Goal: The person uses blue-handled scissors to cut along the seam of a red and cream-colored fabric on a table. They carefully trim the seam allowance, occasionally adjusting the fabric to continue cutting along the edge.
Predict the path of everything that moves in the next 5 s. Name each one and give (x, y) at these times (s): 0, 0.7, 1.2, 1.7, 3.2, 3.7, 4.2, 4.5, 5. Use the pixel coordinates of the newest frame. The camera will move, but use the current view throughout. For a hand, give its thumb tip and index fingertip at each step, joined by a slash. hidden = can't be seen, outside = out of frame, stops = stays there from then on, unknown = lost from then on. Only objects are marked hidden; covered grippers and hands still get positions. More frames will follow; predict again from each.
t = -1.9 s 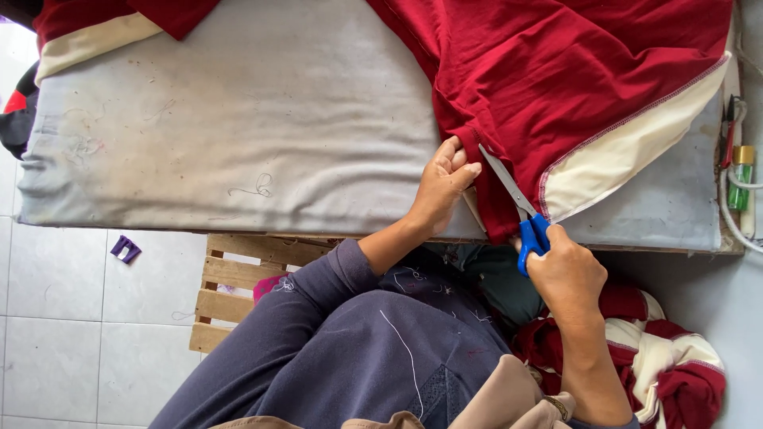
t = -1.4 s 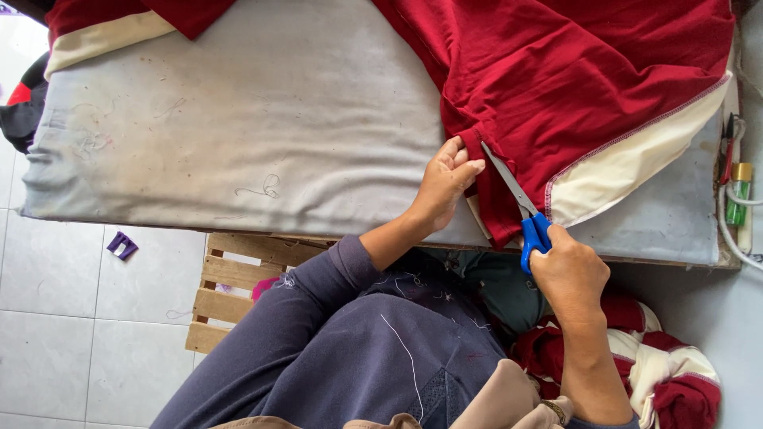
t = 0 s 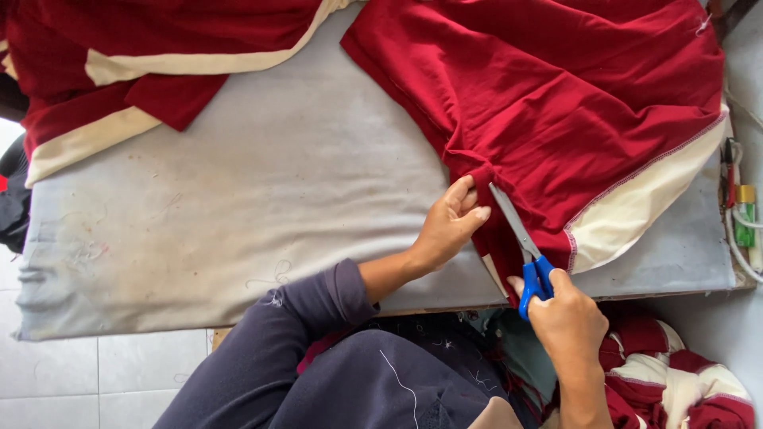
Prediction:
blue-handled scissors: (528, 248) (529, 250) (532, 245) (529, 245) (524, 237) (529, 233) (522, 231) stops
red and cream garment: (560, 125) (558, 132) (550, 136) (539, 131) (531, 141) (528, 128) (532, 134) (532, 138) (542, 124)
left hand: (487, 210)/(493, 173) (490, 219)/(491, 208) (495, 233)/(486, 184) (482, 199)/(482, 169) (483, 212)/(481, 177) (482, 211)/(480, 175) (484, 216)/(478, 171) (485, 218)/(477, 170) (476, 185)/(470, 146)
right hand: (513, 281)/(550, 294) (520, 277)/(549, 293) (512, 278)/(548, 291) (510, 282)/(545, 292) (505, 273)/(543, 273) (512, 268)/(546, 278) (505, 270)/(541, 271) stops

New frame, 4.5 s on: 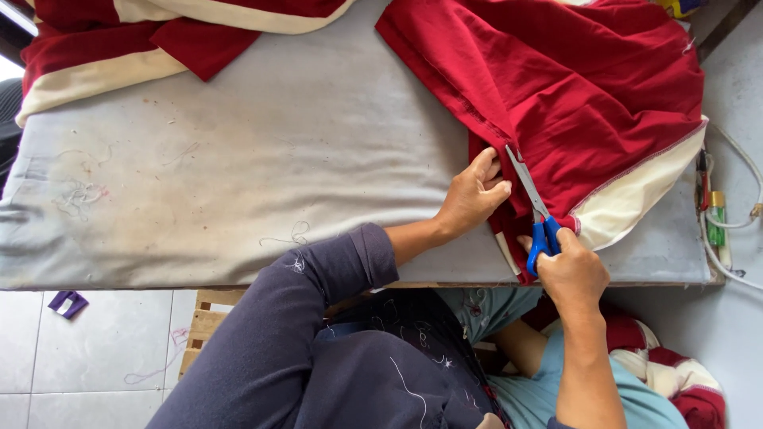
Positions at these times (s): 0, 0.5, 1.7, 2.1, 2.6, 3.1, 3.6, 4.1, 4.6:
blue-handled scissors: (539, 209) (538, 204) (543, 185) (549, 185) (552, 193) (550, 199) (548, 190) (551, 188) (551, 170)
red and cream garment: (563, 110) (570, 100) (585, 99) (591, 103) (599, 82) (600, 82) (593, 86) (588, 81) (579, 85)
left hand: (512, 184)/(504, 142) (504, 155)/(497, 121) (532, 134)/(523, 107) (530, 132)/(531, 105) (544, 131)/(551, 114) (543, 136)/(543, 131) (530, 124)/(535, 107) (528, 121)/(533, 103) (524, 132)/(525, 102)
right hand: (524, 242)/(555, 249) (523, 239)/(555, 246) (529, 219)/(558, 227) (529, 217)/(556, 228) (540, 214)/(562, 232) (542, 219)/(560, 231) (527, 217)/(562, 230) (545, 216)/(565, 230) (536, 204)/(565, 208)

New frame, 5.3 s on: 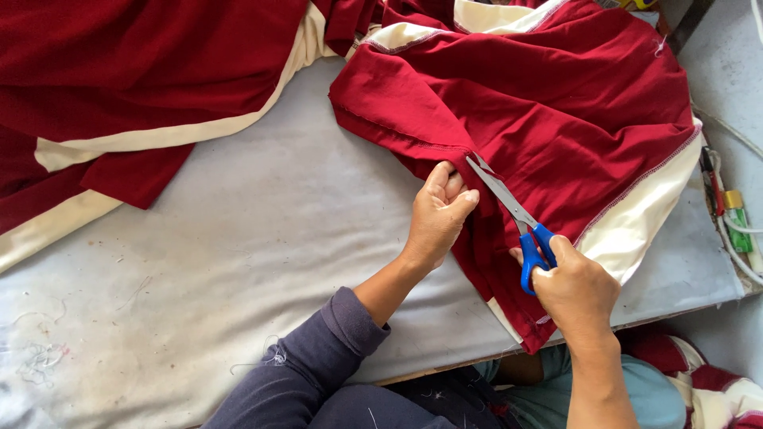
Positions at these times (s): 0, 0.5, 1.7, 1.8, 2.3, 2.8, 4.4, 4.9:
blue-handled scissors: (525, 219) (519, 210) (549, 176) (534, 160) (478, 166) (714, 353) (735, 420) (693, 398)
red and cream garment: (536, 143) (529, 141) (535, 150) (536, 151) (545, 155) (563, 206) (727, 315) (692, 293)
left hand: (476, 198)/(468, 160) (478, 199)/(464, 151) (456, 194)/(451, 160) (429, 185)/(422, 154) (409, 177)/(403, 153) (443, 181)/(439, 164) unknown
right hand: (516, 257)/(550, 260) (506, 253)/(543, 254) (502, 219)/(521, 208) (496, 211)/(517, 196) (466, 216)/(489, 202) (603, 355)/(628, 357) (636, 393)/(660, 398) (616, 381)/(617, 386)

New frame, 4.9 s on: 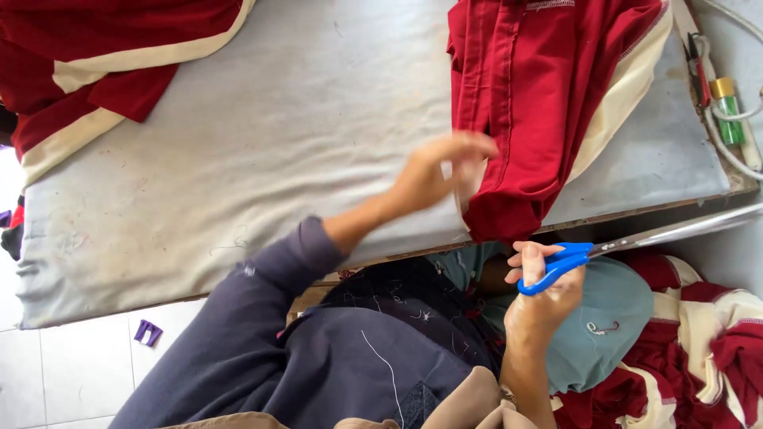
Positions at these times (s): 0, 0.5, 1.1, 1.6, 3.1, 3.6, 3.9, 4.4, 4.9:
blue-handled scissors: (602, 249) (595, 253) (583, 212) (593, 205) (524, 223) (525, 233) (522, 239) (521, 246) (526, 246)
red and cream garment: (542, 95) (542, 95) (542, 95) (535, 99) (534, 93) (547, 98) (549, 100) (550, 108) (549, 109)
left hand: (482, 159)/(495, 141) (521, 233)/(572, 233) (535, 286)/(596, 286) (478, 152)/(478, 137) (489, 156)/(501, 146) (496, 158)/(506, 153) (499, 163)/(513, 151) (493, 172)/(507, 157) (496, 181)/(518, 154)
right hand: (531, 241)/(536, 249) (522, 252)/(522, 258) (505, 215)/(520, 220) (529, 210)/(532, 210) (488, 260)/(511, 264) (492, 268)/(531, 264) (496, 274)/(528, 280) (499, 278)/(528, 286) (504, 281)/(535, 296)

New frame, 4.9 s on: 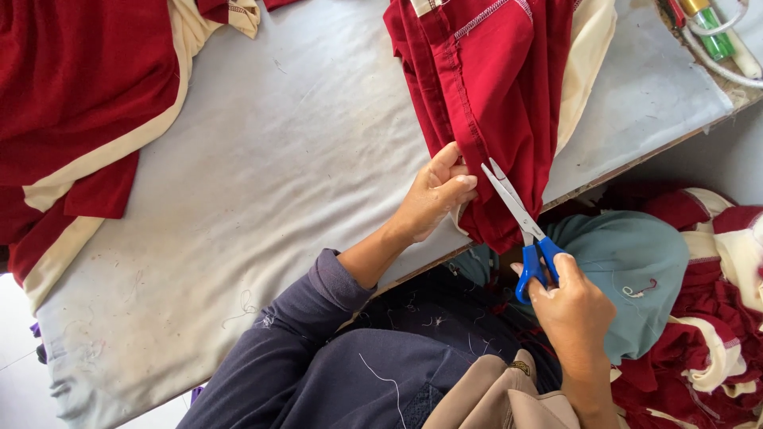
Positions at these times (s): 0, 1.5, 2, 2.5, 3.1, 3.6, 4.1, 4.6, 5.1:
blue-handled scissors: (529, 228) (525, 203) (516, 192) (520, 195) (522, 203) (518, 198) (518, 194) (521, 197) (521, 202)
red and cream garment: (501, 98) (493, 94) (490, 92) (481, 92) stops
left hand: (473, 178)/(489, 144) (471, 173)/(472, 136) (472, 170)/(471, 132) (471, 168)/(469, 127) (457, 155)/(458, 124) (464, 159)/(460, 118) (467, 163)/(462, 123) (468, 163)/(462, 122) (465, 159)/(461, 131)
right hand: (517, 269)/(554, 277) (520, 251)/(552, 247) (500, 241)/(545, 233) (500, 244)/(544, 238) (513, 244)/(552, 257) (496, 244)/(544, 239) (499, 239)/(542, 234) (508, 238)/(542, 245) (511, 241)/(541, 255)

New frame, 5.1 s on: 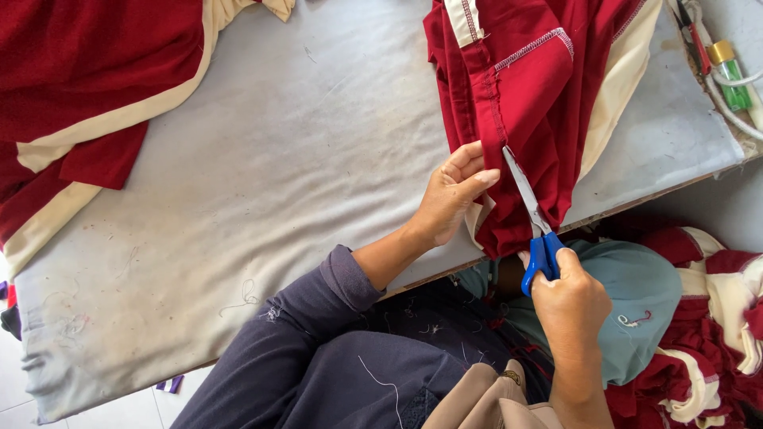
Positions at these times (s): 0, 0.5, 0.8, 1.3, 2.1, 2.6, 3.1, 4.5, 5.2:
blue-handled scissors: (538, 223) (540, 220) (541, 219) (539, 210) (541, 211) (539, 207) (540, 208) stops
left hand: (497, 175)/(495, 146) (504, 185)/(507, 146) (503, 184)/(505, 143) (503, 187)/(506, 144) (512, 184)/(510, 141) (508, 188)/(510, 143) (507, 192)/(504, 136) (510, 197)/(498, 169) (505, 185)/(511, 154)
right hand: (524, 260)/(552, 277) (518, 258)/(556, 269) (520, 259)/(558, 269) (520, 253)/(556, 265) (520, 252)/(558, 260) stops

